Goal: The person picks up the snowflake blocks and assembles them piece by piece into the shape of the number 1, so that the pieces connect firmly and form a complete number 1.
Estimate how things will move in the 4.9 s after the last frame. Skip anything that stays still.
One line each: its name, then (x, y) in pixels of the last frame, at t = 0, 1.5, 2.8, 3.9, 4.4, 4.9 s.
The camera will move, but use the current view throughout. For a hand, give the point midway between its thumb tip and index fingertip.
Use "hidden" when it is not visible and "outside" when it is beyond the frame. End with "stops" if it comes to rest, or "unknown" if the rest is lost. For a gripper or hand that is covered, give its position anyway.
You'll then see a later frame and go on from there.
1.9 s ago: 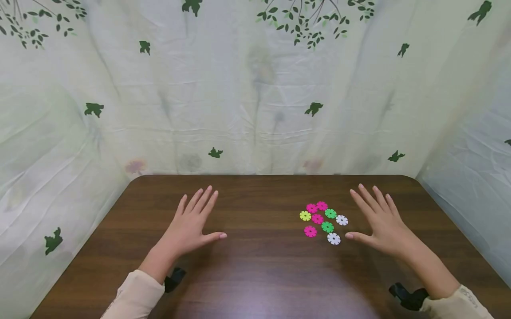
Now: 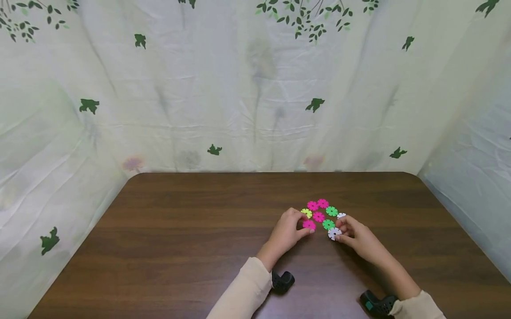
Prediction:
pink snowflake block: (309, 226) (288, 232) (265, 222) (268, 226) (272, 230) (275, 232)
white snowflake block: (335, 234) (298, 226) (278, 218) (280, 222) (284, 228) (284, 230)
green snowflake block: (328, 225) hidden (327, 226) (315, 217) (298, 223) (296, 227)
left hand: (303, 225) (282, 233) (271, 220) (274, 224) (277, 229) (279, 232)
right hand: (328, 232) (291, 228) (317, 214) (308, 217) (293, 225) (292, 229)

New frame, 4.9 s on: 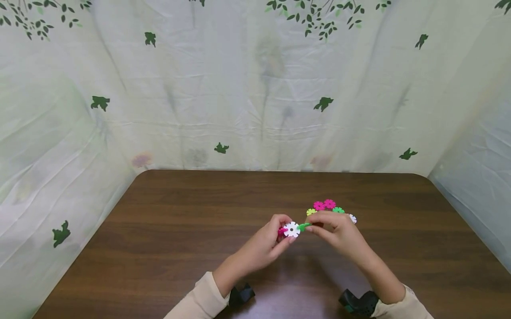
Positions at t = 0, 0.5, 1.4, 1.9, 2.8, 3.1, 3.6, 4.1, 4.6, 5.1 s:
pink snowflake block: (282, 231) (278, 231) (272, 234) (272, 234) (274, 237) (277, 241) (281, 246) (277, 241) hidden hidden
white snowflake block: (291, 229) (289, 231) (279, 229) (279, 229) (280, 231) (283, 235) (287, 238) (286, 233) (281, 244) (280, 240)
green snowflake block: (303, 227) (300, 229) (291, 226) (290, 226) (292, 230) (295, 234) (298, 238) (296, 235) (290, 239) (287, 237)
white snowflake block: (352, 218) (352, 218) (352, 218) (349, 219) (331, 218) (316, 230) (311, 234) (309, 232) (302, 238) (299, 235)
right hand: (299, 229) (294, 230) (324, 209) (341, 216) (322, 218) (308, 230) (302, 238) (301, 234) (294, 237) (320, 210)

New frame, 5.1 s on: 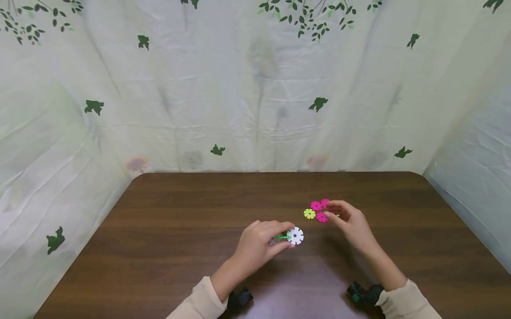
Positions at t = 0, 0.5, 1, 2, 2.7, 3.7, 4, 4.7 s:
white snowflake block: (295, 236) (293, 232) (293, 233) (294, 236) (292, 240) (276, 234) stops
green snowflake block: (335, 213) (335, 214) (337, 224) (307, 232) (302, 238) (287, 231) stops
right hand: (316, 210) (326, 215) (325, 221) (302, 235) (295, 240) (312, 211) (313, 216) (310, 213)

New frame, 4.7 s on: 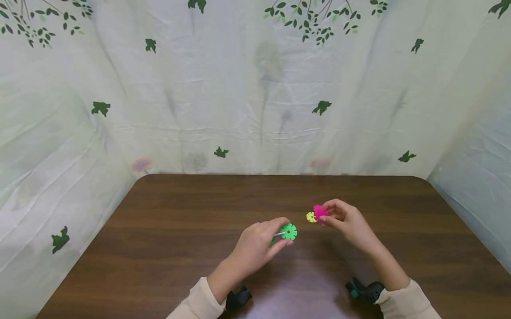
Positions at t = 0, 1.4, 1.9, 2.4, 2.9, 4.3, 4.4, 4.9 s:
green snowflake block: (288, 232) (290, 237) (282, 240) (273, 231) (273, 231) (279, 238) (279, 238) (276, 241)
pink snowflake block: (321, 213) (300, 233) (292, 237) (284, 227) (283, 227) (288, 238) stops
yellow snowflake block: (311, 217) (311, 217) (311, 217) (311, 217) (319, 227) (298, 236) stops
right hand: (312, 216) (295, 235) (288, 235) (304, 220) (308, 225) (292, 238) stops

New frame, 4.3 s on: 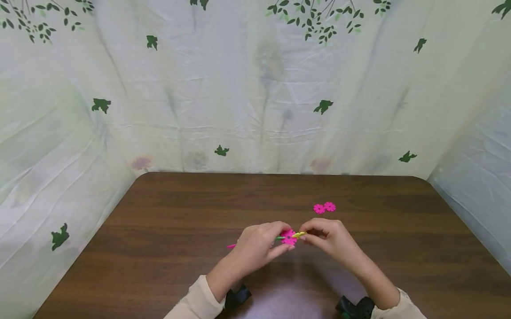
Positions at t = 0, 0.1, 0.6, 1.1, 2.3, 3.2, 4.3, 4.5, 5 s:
pink snowflake block: (232, 246) (231, 246) (233, 246) (226, 240) (224, 239) (224, 241) (226, 251) (224, 259) (217, 261)
white snowflake block: hidden hidden hidden (234, 239) (231, 237) (232, 239) (233, 246) (233, 252) (226, 253)
pink snowflake block: (289, 237) (288, 238) (286, 237) (280, 233) (277, 231) (278, 233) (280, 238) (279, 244) (275, 242)
yellow snowflake block: (299, 235) (299, 235) (297, 235) (291, 231) (287, 230) (288, 232) (289, 234) (287, 238) (279, 236)
pink snowflake block: (330, 206) (330, 206) (330, 206) (330, 206) (339, 221) (305, 229) (301, 231) (298, 235) (289, 234)
left hand: (284, 239) (284, 239) (286, 234) (284, 233) (280, 230) (282, 232) (286, 235) (289, 237) (283, 235)
right hand: (293, 237) (292, 237) (291, 234) (296, 221) (326, 219) (299, 231) (293, 232) (290, 234) (297, 213)

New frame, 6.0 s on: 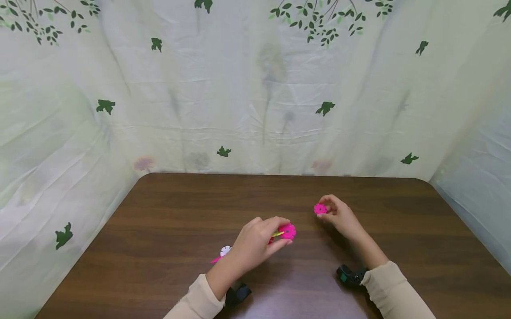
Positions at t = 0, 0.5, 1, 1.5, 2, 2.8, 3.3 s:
pink snowflake block: (216, 260) (219, 259) hidden hidden hidden (278, 292) (295, 302)
white snowflake block: (226, 252) (228, 250) (228, 251) (232, 254) (252, 264) (282, 278) (294, 287)
green snowflake block: hidden hidden hidden hidden hidden (286, 266) (295, 276)
white snowflake block: hidden hidden hidden hidden hidden (290, 255) (296, 264)
green snowflake block: hidden hidden hidden hidden hidden (293, 244) (295, 254)
pink snowflake block: (272, 239) (272, 239) (273, 240) (275, 241) (280, 238) (296, 233) (295, 243)
yellow snowflake block: (278, 234) (279, 233) (280, 234) (282, 235) (290, 235) (299, 224) (295, 233)
pink snowflake block: (287, 231) (288, 231) (290, 232) (292, 232) (301, 231) (302, 215) (293, 226)
pink snowflake block: (320, 209) (311, 219) (304, 227) (304, 228) (313, 227) (309, 206) (295, 217)
left hand: (283, 233) (284, 232) (285, 233) (287, 234) (289, 234) (285, 241) (288, 248)
right hand: (311, 210) (304, 217) (298, 229) (294, 231) (296, 229) (299, 207) (286, 217)

